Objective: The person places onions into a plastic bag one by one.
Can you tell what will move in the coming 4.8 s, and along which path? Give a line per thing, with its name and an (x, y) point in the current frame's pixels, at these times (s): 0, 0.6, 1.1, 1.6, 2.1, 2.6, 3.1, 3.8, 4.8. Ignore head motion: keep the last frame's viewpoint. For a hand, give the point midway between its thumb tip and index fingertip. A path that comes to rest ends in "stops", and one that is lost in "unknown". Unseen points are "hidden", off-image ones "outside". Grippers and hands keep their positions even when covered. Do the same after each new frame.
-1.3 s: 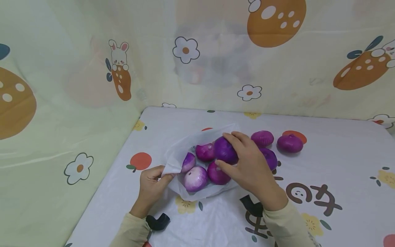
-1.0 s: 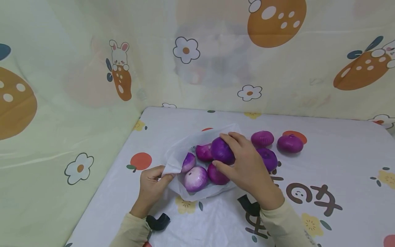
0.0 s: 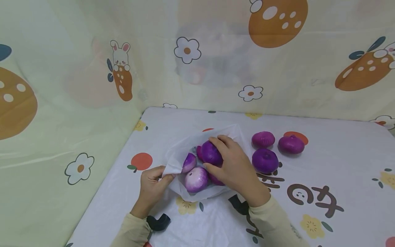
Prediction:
dark purple onion: (213, 153) (207, 155) stops
right hand: (214, 151) (208, 155) (205, 155) (204, 157) (204, 157) (205, 156) (230, 148) (264, 149) (262, 156)

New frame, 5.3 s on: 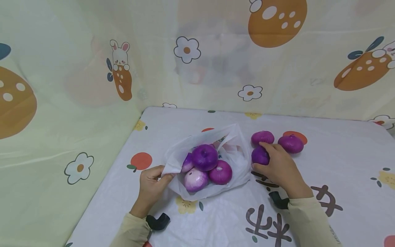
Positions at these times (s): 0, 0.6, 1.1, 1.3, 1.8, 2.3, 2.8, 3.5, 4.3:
dark purple onion: (263, 157) (262, 153) (260, 152) (259, 152) (257, 151) (254, 151) (249, 153) (244, 156) (239, 158)
right hand: (262, 153) (261, 150) (260, 149) (259, 149) (257, 149) (254, 149) (249, 151) (244, 153) (238, 155)

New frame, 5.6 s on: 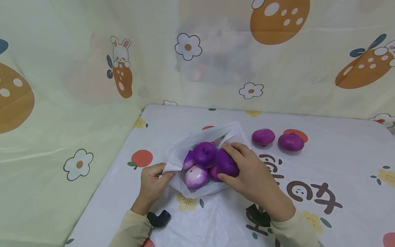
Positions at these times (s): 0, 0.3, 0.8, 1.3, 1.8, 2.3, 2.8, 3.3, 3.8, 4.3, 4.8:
dark purple onion: (228, 162) (223, 163) (215, 165) (208, 164) (200, 165) (195, 166) (191, 167) (189, 165) stops
right hand: (226, 159) (222, 161) (215, 163) (208, 163) (200, 164) (194, 166) (191, 167) (189, 165) (186, 164) (187, 166) (189, 167)

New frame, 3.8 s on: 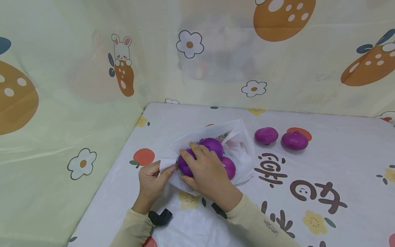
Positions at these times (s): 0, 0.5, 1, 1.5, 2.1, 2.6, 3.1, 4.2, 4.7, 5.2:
right hand: (188, 163) (189, 165) (191, 167) (214, 161) (259, 145) (284, 137) (292, 135) (294, 138) (295, 136) (289, 132)

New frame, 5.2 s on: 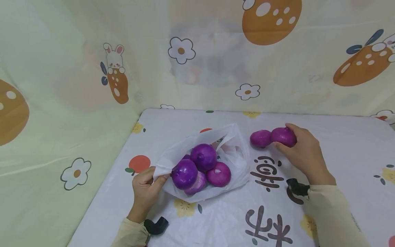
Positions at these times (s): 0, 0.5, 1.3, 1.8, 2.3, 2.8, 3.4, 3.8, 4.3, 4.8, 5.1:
magenta onion: (283, 137) (270, 138) (251, 140) (244, 141) (238, 142) (231, 144) (228, 146) (222, 149) (218, 153) stops
right hand: (284, 134) (271, 135) (253, 138) (246, 140) (240, 141) (234, 143) (230, 144) (225, 147) (220, 152) stops

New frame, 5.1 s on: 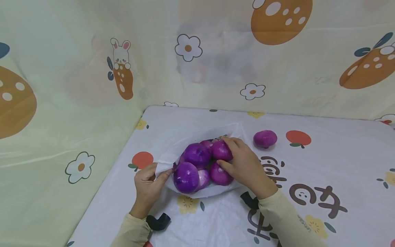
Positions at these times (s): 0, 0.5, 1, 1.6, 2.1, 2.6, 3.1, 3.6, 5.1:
right hand: (226, 149) (226, 149) (226, 149) (217, 152) (196, 176) (195, 172) (227, 149) (259, 134) (263, 136)

